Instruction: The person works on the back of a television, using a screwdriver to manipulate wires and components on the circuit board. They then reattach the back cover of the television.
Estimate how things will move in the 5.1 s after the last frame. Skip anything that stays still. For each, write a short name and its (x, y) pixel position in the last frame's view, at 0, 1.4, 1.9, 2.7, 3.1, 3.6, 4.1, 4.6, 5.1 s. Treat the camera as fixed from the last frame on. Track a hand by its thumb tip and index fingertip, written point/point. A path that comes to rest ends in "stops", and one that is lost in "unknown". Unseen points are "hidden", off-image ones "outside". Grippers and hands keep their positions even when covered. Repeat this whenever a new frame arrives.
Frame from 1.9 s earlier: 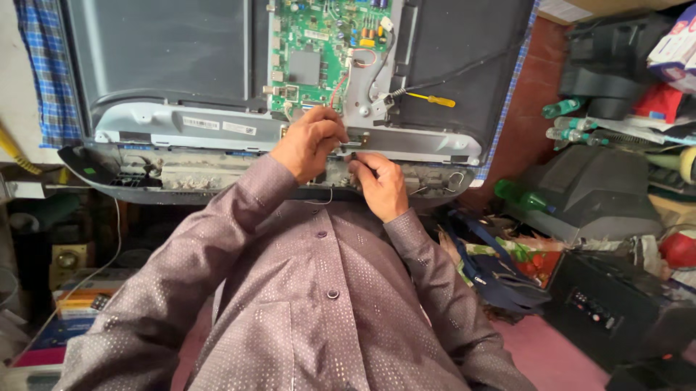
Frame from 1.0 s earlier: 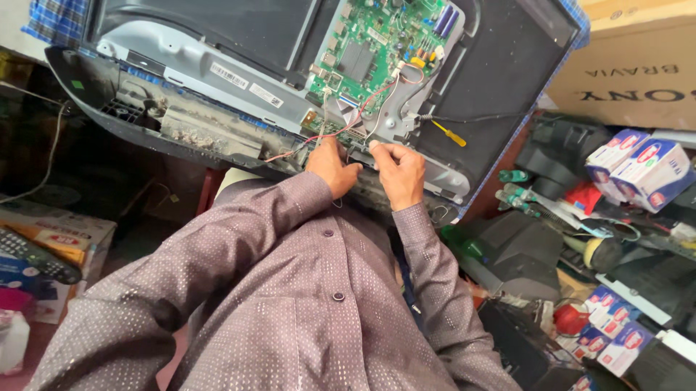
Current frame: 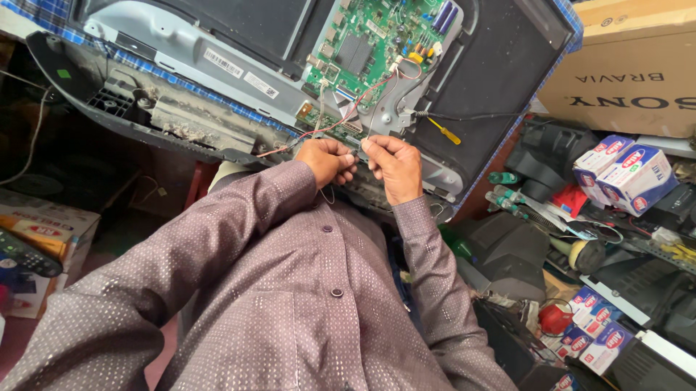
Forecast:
long black plastic TV cover: (237, 150) (237, 150) (237, 150) (237, 150) (237, 150) (236, 150) (270, 161) (273, 161) (283, 154)
left hand: (357, 153)/(360, 157) (357, 158)/(353, 157) (358, 161)/(355, 160) (357, 165)/(356, 164) (334, 168)/(333, 146) (194, 166)/(189, 132) (32, 82)/outside (19, 40)/(20, 10) outside/(28, 10)
right hand: (366, 142)/(364, 140) (365, 142)/(362, 143) (363, 143)/(361, 146) (362, 150)/(363, 156) (391, 161)/(391, 158) (437, 187)/(430, 185) (459, 230)/(478, 210) (447, 217)/(447, 204) (451, 214)/(470, 185)

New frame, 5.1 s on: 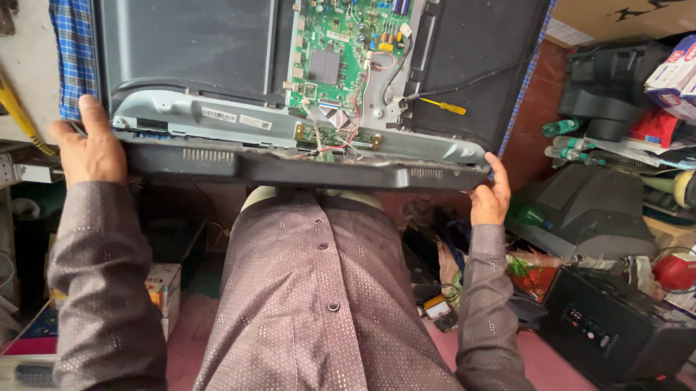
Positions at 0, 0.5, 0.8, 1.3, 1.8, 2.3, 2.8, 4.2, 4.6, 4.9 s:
long black plastic TV cover: (294, 167) (298, 140) (296, 132) (292, 138) (293, 140) (291, 140) (286, 132) stops
thin white wire with connector: (363, 109) (363, 109) (363, 109) (363, 109) (363, 93) (365, 97) hidden (368, 89) stops
left hand: (85, 92)/(75, 112) (106, 55)/(95, 110) (124, 62)/(90, 101) (110, 76)/(88, 72) (102, 73)/(84, 71) (105, 78)/(69, 79) (341, 101)/(374, 100) (337, 76)/(345, 74) (346, 88)/(349, 82) (357, 97)/(348, 93)
right hand: (476, 180)/(488, 144) (496, 156)/(489, 140) (494, 144)/(494, 138) (463, 130)/(464, 123) (361, 112)/(365, 102) (380, 118)/(374, 103) (375, 112)/(372, 103) (368, 107)/(370, 103) stops

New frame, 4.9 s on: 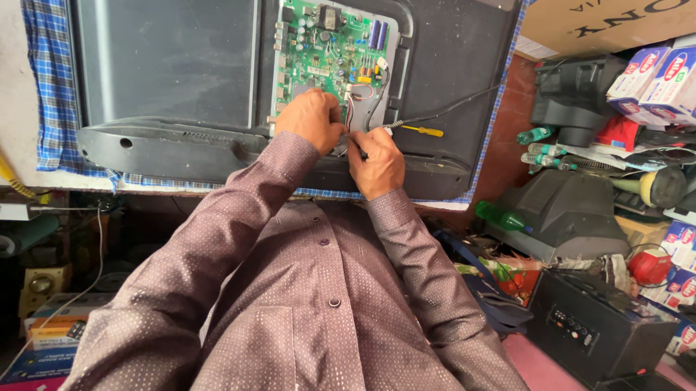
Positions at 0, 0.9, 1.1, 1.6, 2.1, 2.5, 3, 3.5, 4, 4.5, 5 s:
yellow screwdriver: (423, 130) (423, 130) (423, 130) (423, 130) (423, 130) (423, 130) (423, 130) (423, 130) (423, 130) (418, 139) (443, 138)
black power cord: (437, 114) (437, 114) (437, 114) (437, 114) (434, 108) (435, 109) (437, 109) (445, 116) (443, 125) (451, 119) (447, 120)
left hand: (339, 130)/(331, 127) (341, 126)/(332, 122) (309, 112)/(300, 111) (158, 156)/(93, 120) (186, 174)/(121, 106) (194, 142)/(153, 106) (372, 148)/(378, 126) (355, 147)/(360, 128) (352, 151)/(358, 131) (351, 151)/(358, 128) (356, 149)/(361, 124)
right hand: (350, 142)/(351, 136) (354, 136)/(358, 125) (414, 135)/(416, 127) (462, 157)/(466, 152) (437, 106)/(434, 98) (377, 128)/(393, 127) (379, 125)/(376, 128) (377, 139)/(377, 128) (380, 144)/(382, 129) (419, 144)/(428, 139) (446, 142)/(438, 131)

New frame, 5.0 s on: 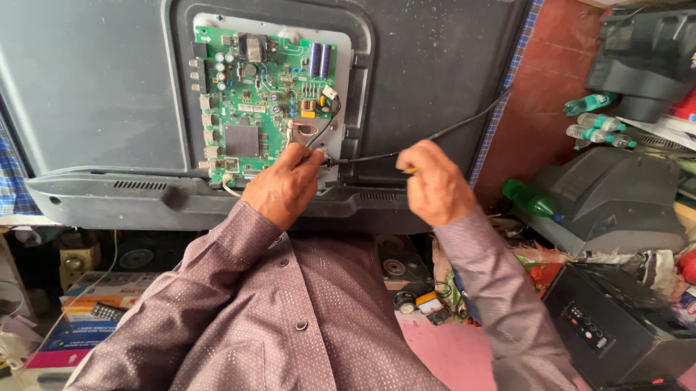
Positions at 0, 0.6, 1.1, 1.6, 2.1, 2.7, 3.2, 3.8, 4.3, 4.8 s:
yellow screwdriver: (410, 171) (351, 181) (361, 172) (359, 170) (378, 169) (373, 179) (380, 175) (373, 171) (373, 164) (369, 156)
black power cord: (424, 140) (425, 143) (429, 141) (432, 148) stops
left hand: (315, 180)/(321, 152) (316, 185)/(328, 158) (322, 184)/(330, 154) (321, 182)/(330, 156) (319, 182)/(317, 175) (333, 184)/(331, 155) (334, 176)/(333, 154) (326, 170)/(330, 150) (337, 170)/(331, 141) (331, 169)/(330, 149)
right hand: (415, 173)/(405, 162) (344, 171)/(342, 157) (354, 166)/(357, 153) (358, 166)/(361, 151) (350, 172)/(350, 160) (347, 173)/(349, 164) (347, 170)/(346, 162) (343, 165)/(342, 165) (351, 159)/(352, 154) (351, 147)/(359, 149)

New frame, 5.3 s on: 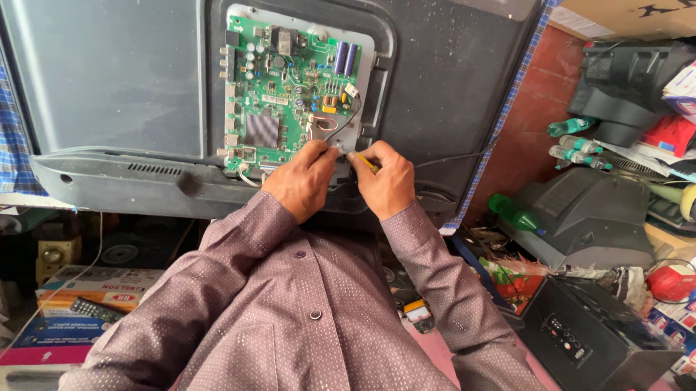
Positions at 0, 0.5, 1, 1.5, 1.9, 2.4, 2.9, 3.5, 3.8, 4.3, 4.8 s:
yellow screwdriver: (369, 163) (370, 163) (438, 203) (420, 234) (405, 167) (383, 177) (363, 167) (404, 154) (517, 143) outside hidden
black power cord: (428, 162) (429, 159) (421, 160) (421, 162) (455, 165) (441, 168) (435, 163) (373, 158) (419, 162) (486, 99) (437, 167)
right hand: (351, 153)/(361, 158) (356, 158)/(372, 148) (420, 185)/(430, 182) (401, 216)/(421, 201) (401, 164)/(404, 161) (373, 174)/(377, 158) (353, 162)/(356, 148) (400, 143)/(406, 133) (509, 122)/(493, 136) outside/(649, 25) (515, 176)/(498, 173)

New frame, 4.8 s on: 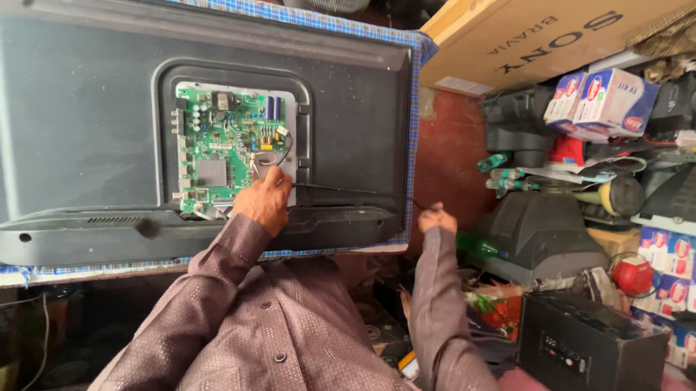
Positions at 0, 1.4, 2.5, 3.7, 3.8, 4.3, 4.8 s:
yellow screwdriver: hidden (560, 241) (449, 176) (325, 146) (318, 153) (314, 143) (313, 149)
black power cord: (375, 193) (409, 183) (363, 188) (313, 185) (309, 185) (304, 185) (303, 185)
left hand: (279, 202)/(286, 185) (274, 203)/(282, 188) (277, 199)/(288, 180) (283, 198)/(254, 159) (283, 199)/(267, 167) (284, 198)/(267, 171) (285, 197)/(278, 166)
right hand: (445, 191)/(430, 192) (541, 217)/(538, 217) (423, 167)/(422, 165) (310, 150)/(313, 146) (299, 155)/(302, 150) (297, 153)/(305, 157) (293, 155)/(304, 154)

